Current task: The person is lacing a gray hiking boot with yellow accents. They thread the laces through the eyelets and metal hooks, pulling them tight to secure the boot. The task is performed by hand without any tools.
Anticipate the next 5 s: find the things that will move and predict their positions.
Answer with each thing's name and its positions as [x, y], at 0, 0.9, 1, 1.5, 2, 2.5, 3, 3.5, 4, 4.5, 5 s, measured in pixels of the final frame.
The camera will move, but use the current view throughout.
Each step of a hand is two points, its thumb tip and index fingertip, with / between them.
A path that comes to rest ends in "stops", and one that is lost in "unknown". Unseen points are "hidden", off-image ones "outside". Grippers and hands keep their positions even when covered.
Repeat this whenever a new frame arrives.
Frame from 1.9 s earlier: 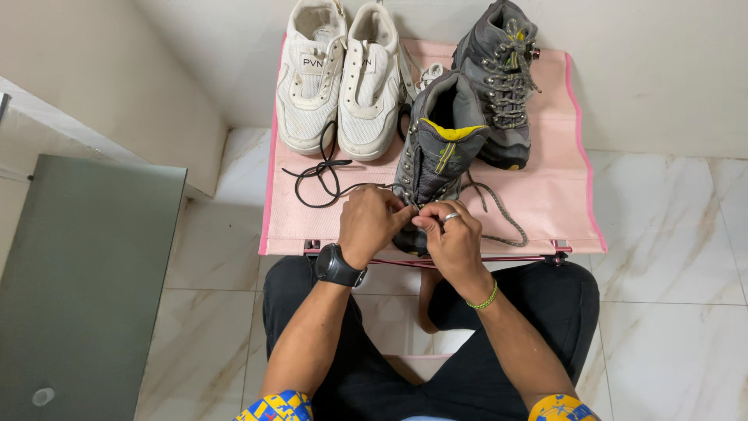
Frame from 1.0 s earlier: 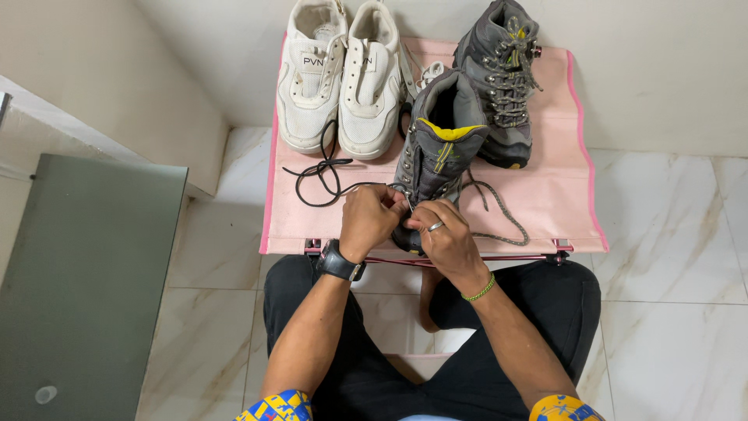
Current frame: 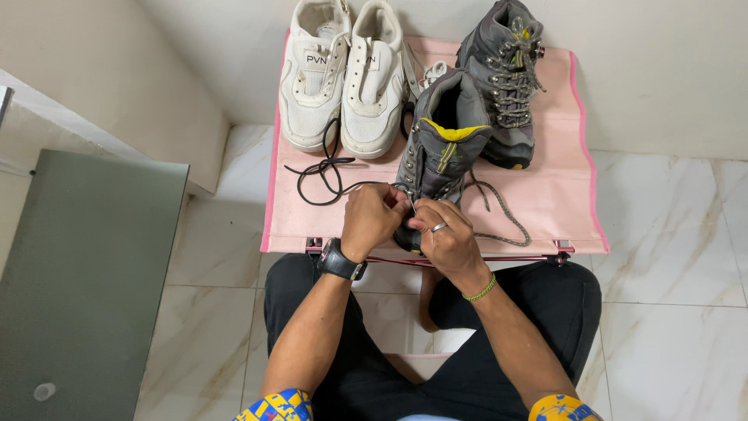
gray speckled bootlace: [484, 196] [485, 197] [484, 198] [483, 197] [490, 197] [492, 195] [493, 195] [494, 196] [492, 196] [461, 198] [459, 194]
left hand: [405, 204]/[406, 204] [393, 183]/[394, 187] [393, 178]/[394, 186] [396, 175]/[396, 186] [416, 194]/[408, 193] [422, 195]/[415, 198] [406, 188]/[402, 194] [400, 182]/[401, 186] [410, 179]/[406, 189] [397, 163]/[399, 172] [384, 171]/[376, 163]
right hand: [406, 216]/[417, 218] [402, 215]/[412, 208] [402, 213]/[407, 207] [410, 207]/[411, 203] [425, 217]/[423, 214] [420, 237]/[417, 234] [435, 223]/[432, 212] [429, 220]/[422, 210] [428, 219]/[423, 207] [420, 230]/[414, 211] [423, 217]/[416, 205]

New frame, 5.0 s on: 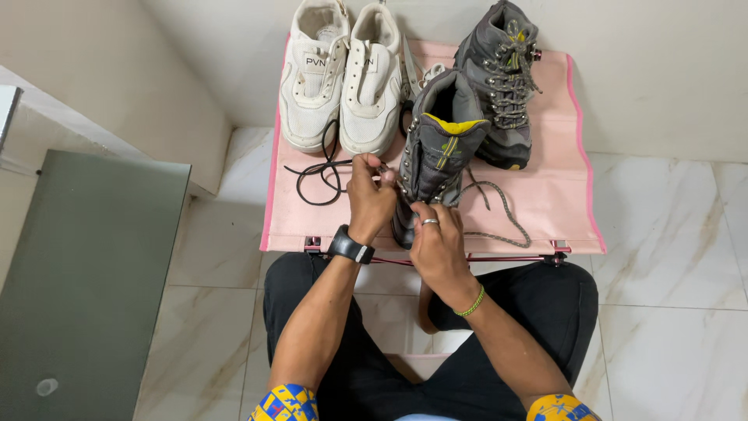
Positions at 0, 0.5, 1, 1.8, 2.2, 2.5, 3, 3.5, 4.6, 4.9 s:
gray speckled bootlace: [456, 195] [453, 196] [435, 197] [438, 199] [437, 197] [435, 198] [436, 199] [433, 202] [435, 206] [426, 211]
left hand: [382, 172]/[374, 164] [410, 174]/[396, 186] [368, 167]/[375, 176] [413, 180]/[399, 184] [406, 206]/[402, 201] [409, 199]/[399, 192] [405, 183]/[398, 188] [402, 180]/[396, 187] [413, 178]/[405, 180] [382, 155]/[386, 162]
right hand: [420, 218]/[413, 205] [415, 217]/[407, 213] [409, 219]/[400, 217] [419, 208]/[416, 207] [415, 208]/[415, 206] [449, 209]/[446, 204] [455, 201]/[450, 199] [436, 200]/[432, 202] [409, 223]/[422, 199] [408, 222]/[420, 204]

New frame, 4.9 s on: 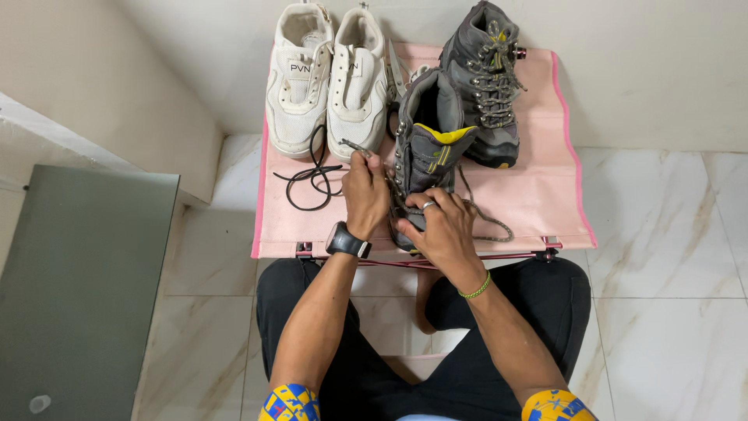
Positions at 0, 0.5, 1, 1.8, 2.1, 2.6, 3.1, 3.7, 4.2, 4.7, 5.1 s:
gray speckled bootlace: [416, 210] [417, 208] [426, 208] [400, 244] [438, 257] [434, 225] stops
left hand: [370, 156]/[374, 163] [391, 179]/[386, 184] [384, 167]/[383, 180] [397, 181]/[389, 186] [399, 179]/[389, 182] [393, 176]/[387, 181] [401, 181]/[391, 183] stops
right hand: [398, 223]/[410, 204] [399, 222]/[412, 205] [418, 224]/[420, 194] [382, 260]/[380, 236] [418, 216]/[407, 207] [440, 191]/[445, 194] [434, 194]/[441, 193] [450, 179]/[456, 178] [434, 194]/[442, 190] [437, 193]/[445, 183] [455, 173]/[454, 177]

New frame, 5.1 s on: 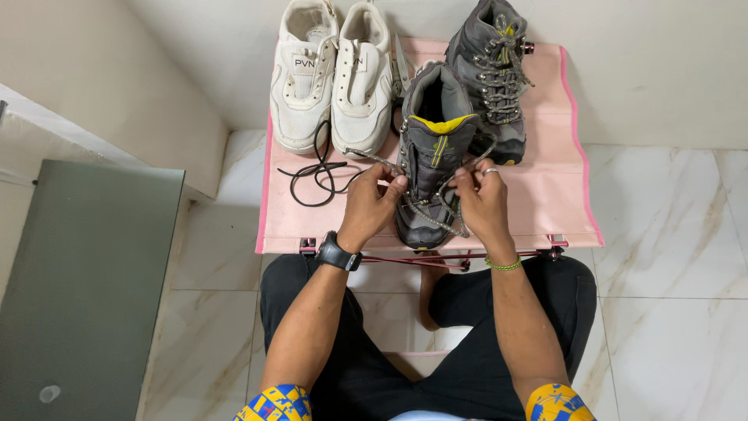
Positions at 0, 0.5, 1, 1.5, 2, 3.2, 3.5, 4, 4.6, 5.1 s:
gray speckled bootlace: [438, 221] [438, 221] [438, 219] [438, 229] [435, 211] [434, 209] [437, 204] [439, 205] [447, 185] [452, 188]
left hand: [403, 176]/[397, 179] [403, 177]/[397, 180] [397, 177]/[395, 179] [430, 194]/[405, 196] [418, 222]/[391, 228] [424, 228]/[411, 228] [420, 232]/[412, 229] [429, 239]/[419, 223] [437, 255]/[431, 228] [431, 227]/[419, 215]
right hand: [461, 169]/[459, 174] [445, 186]/[451, 184] [452, 174]/[460, 170] [445, 205]/[448, 195] [448, 195]/[451, 187] [449, 178]/[457, 174] [443, 186]/[451, 180] [437, 186]/[445, 183] [437, 196]/[444, 185] [460, 168]/[463, 174]

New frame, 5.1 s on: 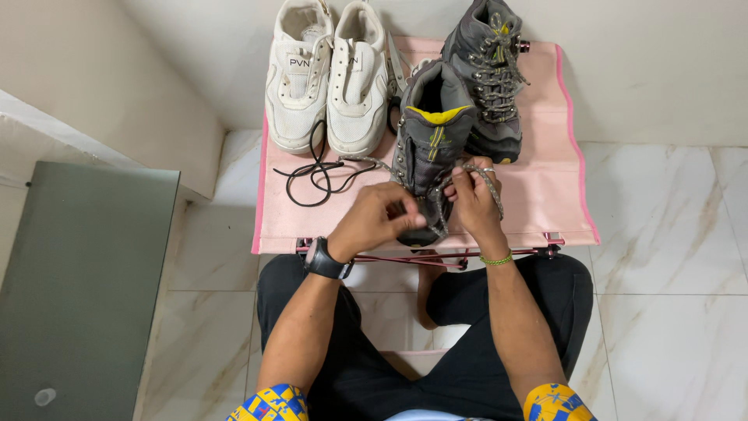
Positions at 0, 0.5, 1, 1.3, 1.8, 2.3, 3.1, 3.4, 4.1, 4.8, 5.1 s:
gray speckled bootlace: [449, 186] [440, 211] [442, 208] [444, 206] [443, 198] [474, 171] [450, 181] [439, 181] stops
left hand: [428, 224]/[416, 213] [422, 211]/[391, 187] [421, 207]/[393, 183] [430, 220]/[394, 185] [428, 215]/[394, 185] [415, 235]/[403, 193] [426, 235]/[394, 163] [422, 228]/[379, 180] [429, 235]/[381, 156] [429, 233]/[384, 171] [430, 235]/[383, 172]
right hand: [458, 166]/[461, 171] [453, 169]/[452, 184] [432, 196]/[447, 184] [436, 180]/[441, 182] [458, 165]/[461, 166] [483, 149]/[486, 155] [453, 171]/[457, 168] [420, 190]/[433, 182] [458, 155]/[458, 158] [442, 161]/[444, 164] [446, 159]/[451, 162]

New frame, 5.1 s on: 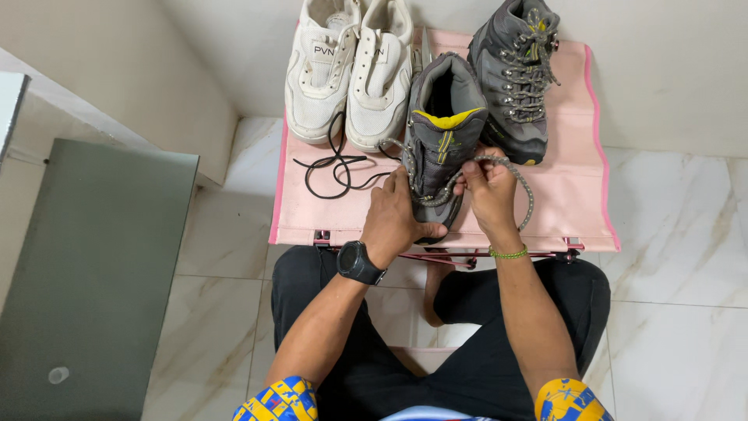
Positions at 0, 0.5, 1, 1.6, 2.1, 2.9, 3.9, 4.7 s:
left hand: [450, 234]/[403, 169] [402, 201]/[404, 196] [404, 207]/[405, 204] [400, 210]/[401, 210] [407, 199]/[408, 198] [410, 184]/[403, 168] [429, 206]/[404, 173] [440, 202]/[435, 197]
right hand: [468, 158]/[472, 161] [437, 203]/[437, 201] [442, 188]/[445, 186] [435, 192]/[447, 196] [430, 202]/[438, 196] [439, 179]/[451, 173] [452, 176]/[461, 169] [454, 169]/[457, 167]

